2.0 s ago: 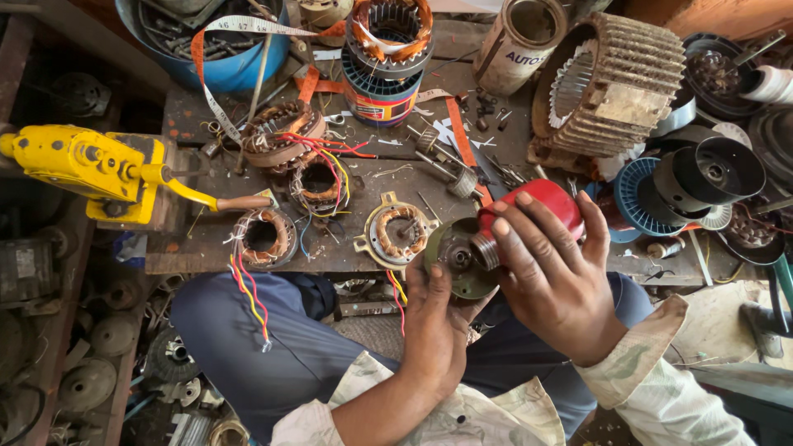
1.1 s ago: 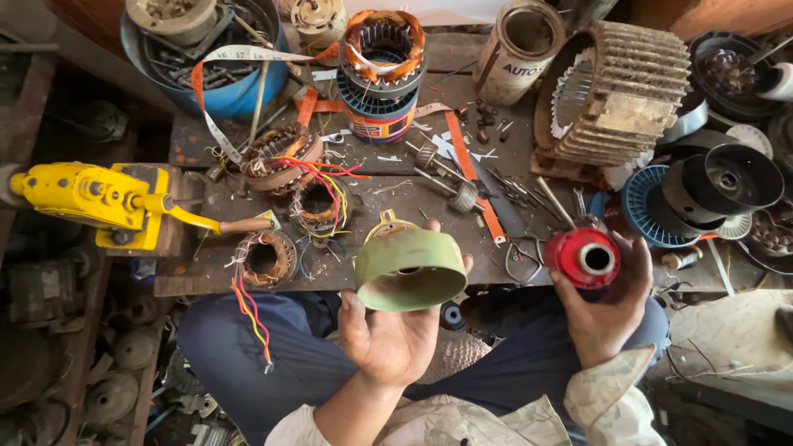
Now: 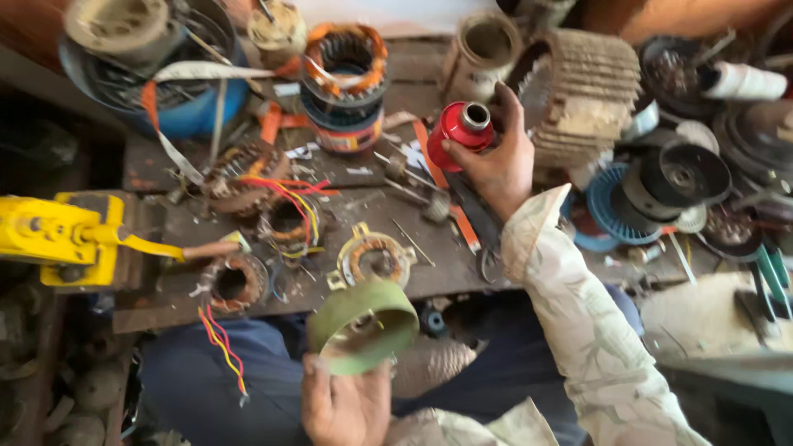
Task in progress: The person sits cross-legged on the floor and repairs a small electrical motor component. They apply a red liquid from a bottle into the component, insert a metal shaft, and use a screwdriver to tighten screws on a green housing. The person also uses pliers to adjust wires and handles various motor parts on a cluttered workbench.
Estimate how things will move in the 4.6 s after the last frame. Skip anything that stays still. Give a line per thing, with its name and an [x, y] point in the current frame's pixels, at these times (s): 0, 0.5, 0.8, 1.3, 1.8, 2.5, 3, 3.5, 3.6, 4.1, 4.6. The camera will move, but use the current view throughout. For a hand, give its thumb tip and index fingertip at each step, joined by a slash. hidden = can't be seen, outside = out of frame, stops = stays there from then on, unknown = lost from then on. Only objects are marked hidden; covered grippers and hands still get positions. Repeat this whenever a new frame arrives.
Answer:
red oil bottle: [461, 134] [402, 93] [400, 81] [406, 86] stops
green motor cover: [363, 326] [336, 322] [329, 281] [395, 231] [443, 257] [434, 276] [447, 299] [496, 304] [507, 300] [542, 252] [464, 280]
left hand: [307, 356]/[332, 298] [284, 334]/[331, 281] [263, 309]/[317, 252] [318, 253]/[377, 195] [393, 307]/[416, 245] [404, 329]/[399, 272] [390, 348]/[408, 274] [411, 315]/[472, 256] [421, 326]/[468, 254] [432, 274]/[479, 203] [404, 250]/[425, 220]
right hand: [446, 147]/[500, 83] [394, 103]/[417, 36] [390, 99]/[417, 33] [513, 276]/[536, 244] [447, 315]/[460, 243] [442, 338]/[445, 288] [484, 371]/[515, 295] [603, 353]/[558, 266] [634, 331]/[566, 254] [712, 297]/[554, 193] [472, 360]/[500, 199]

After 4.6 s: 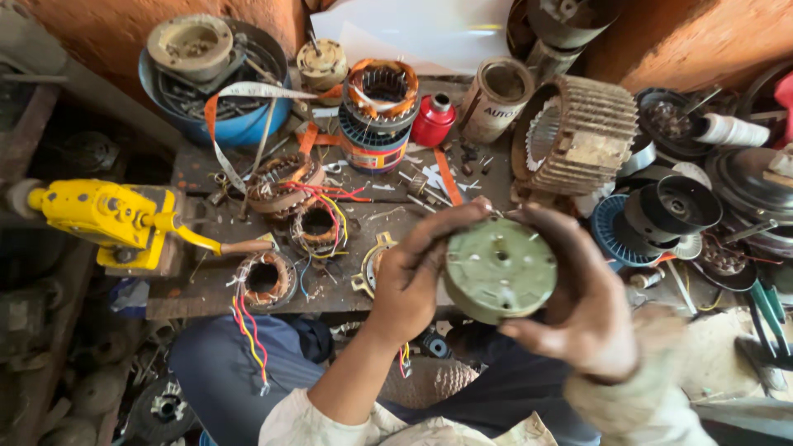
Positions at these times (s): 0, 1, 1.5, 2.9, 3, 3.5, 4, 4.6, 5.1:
green motor cover: [499, 269] [415, 251] [411, 274] [413, 306] [415, 303] [418, 307] [424, 294] [410, 297] [413, 299]
motor base with copper stator, shaft and wires: [375, 268] [375, 268] [375, 268] [409, 275] [413, 272] [416, 274] [418, 265] [404, 271] [397, 278]
left hand: [448, 243]/[468, 218] [365, 292]/[350, 265] [368, 302]/[340, 271] [407, 323]/[388, 269] [408, 324]/[390, 273] [423, 340]/[376, 268] [440, 315]/[393, 259] [418, 323]/[375, 259] [426, 317]/[364, 268]
right hand: [506, 332]/[531, 205] [399, 293]/[444, 207] [400, 313]/[408, 239] [432, 332]/[419, 260] [432, 331]/[418, 261] [437, 335]/[425, 262] [455, 249]/[415, 247] [444, 263]/[428, 254] [437, 322]/[447, 313]

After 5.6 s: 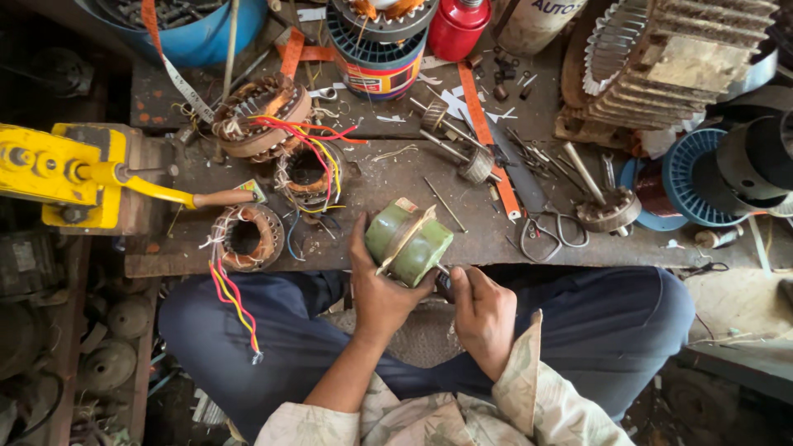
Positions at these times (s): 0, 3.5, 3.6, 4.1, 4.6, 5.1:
green motor cover: [419, 250] [410, 240] [414, 256] [413, 279] [408, 265] [400, 245]
motor base with copper stator, shaft and wires: [393, 232] [380, 218] [402, 219] [405, 241] [412, 229] [370, 227]
metal pliers: hidden [772, 358] [658, 332] [550, 326] [473, 318] [445, 220]
left hand: [434, 269]/[359, 215] [419, 264]/[363, 211] [405, 281]/[376, 216] [394, 303]/[395, 230] [393, 284]/[404, 246] [415, 260]/[345, 205]
right hand: [456, 269]/[459, 289] [708, 388]/[756, 378] [608, 362]/[633, 337] [481, 373]/[494, 334] [456, 342]/[473, 318] [457, 258]/[467, 220]

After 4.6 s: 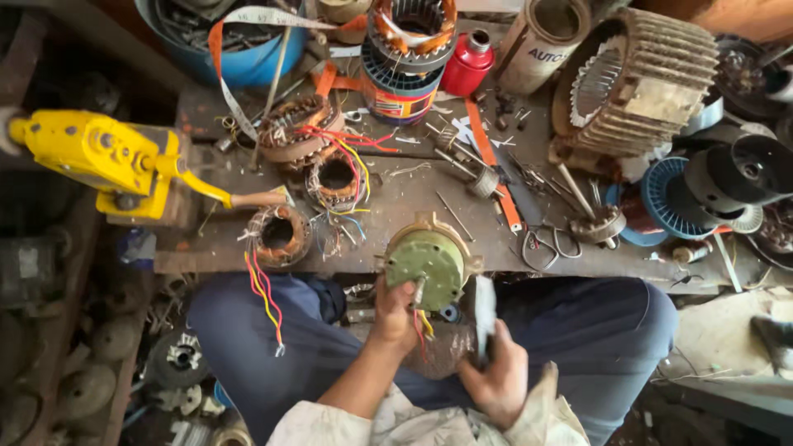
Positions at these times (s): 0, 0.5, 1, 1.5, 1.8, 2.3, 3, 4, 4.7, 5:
green motor cover: [424, 268] [423, 243] [416, 244] [419, 246] [418, 245] [422, 248] stops
motor base with copper stator, shaft and wires: [428, 235] [396, 227] [391, 228] [394, 230] [394, 229] [396, 231] stops
metal pliers: [483, 317] [459, 223] [454, 216] stops
left hand: [411, 284]/[419, 252] [434, 259]/[376, 206] [429, 261]/[367, 209] [429, 265]/[371, 212] [429, 265]/[372, 212] [431, 265]/[375, 213] [431, 266]/[376, 212] [430, 280]/[383, 213] [424, 282]/[379, 213] [425, 276]/[370, 211]
right hand: [467, 343]/[482, 320] [468, 262]/[478, 227] [454, 272]/[461, 269] [453, 275]/[451, 275] [452, 277]/[461, 263] [487, 256]/[461, 308] [454, 279]/[454, 270] [449, 269]/[441, 286] [440, 273]/[441, 293] [436, 282]/[442, 268]

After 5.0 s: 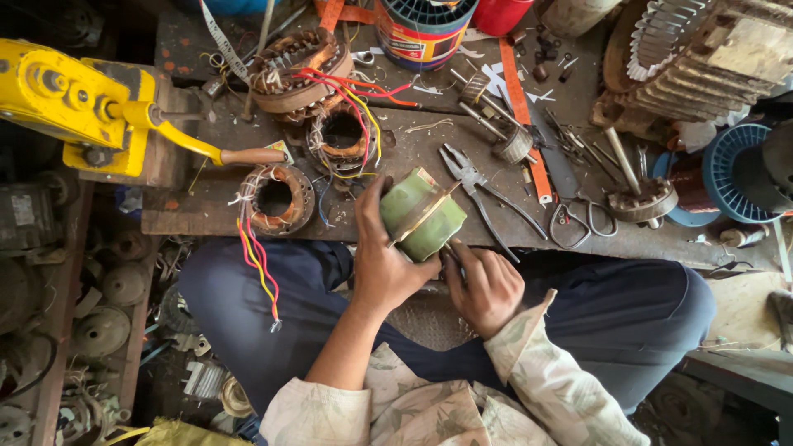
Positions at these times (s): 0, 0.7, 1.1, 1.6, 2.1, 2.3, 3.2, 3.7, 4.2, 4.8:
green motor cover: [434, 225] [429, 223] [449, 216] [463, 188] [443, 189] [447, 183] [444, 188] [439, 192] [431, 197] [445, 184]
motor base with copper stator, shaft and wires: [409, 203] [402, 201] [436, 186] [476, 170] [455, 184] [460, 182] [459, 187] [452, 182] [446, 174] [463, 182]
metal pliers: [475, 182] [475, 182] [475, 182] [475, 182] [485, 190] [493, 205] [514, 203] [456, 219] [448, 224] [497, 192]
left hand: [436, 251]/[378, 176] [435, 246]/[374, 179] [430, 215]/[398, 174] [472, 143]/[435, 137] [449, 153]/[427, 134] [434, 147]/[425, 141] [417, 146]/[408, 150] [414, 146]/[403, 150] [405, 145]/[390, 146] [447, 155]/[392, 149]
right hand: [448, 257]/[456, 243] [463, 263]/[465, 245] [457, 243]/[463, 232] [479, 217]/[491, 184] [499, 227]/[525, 188] [488, 246]/[517, 190] [469, 263]/[508, 205] [497, 242]/[539, 197] [501, 245]/[534, 190] [507, 243]/[523, 186]

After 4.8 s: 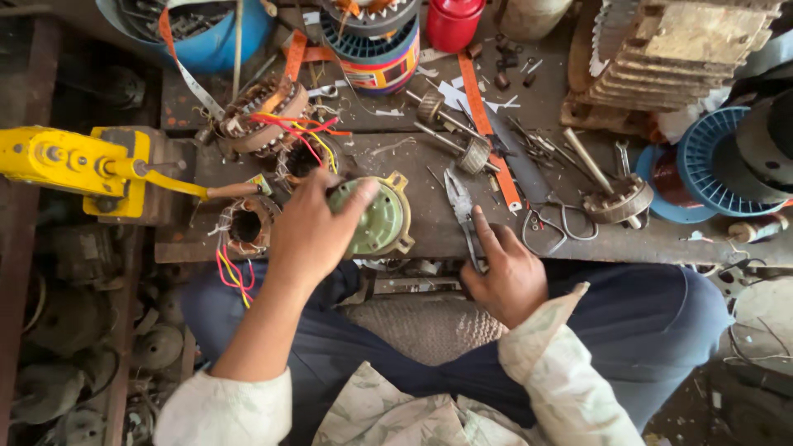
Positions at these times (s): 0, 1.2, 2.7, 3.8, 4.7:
green motor cover: [373, 217] [351, 226] [480, 207] stops
motor base with copper stator, shaft and wires: [400, 212] hidden [369, 215] stops
metal pliers: [465, 213] [453, 176] stops
left hand: [373, 189]/[334, 187] [284, 221]/[304, 191] [347, 233]/[324, 217] [329, 233]/[317, 225] [456, 230]/[451, 212]
right hand: [467, 266]/[475, 207] [345, 277]/[372, 168] [530, 73]/[538, 51] [532, 59]/[539, 47] [487, 231]/[479, 221]

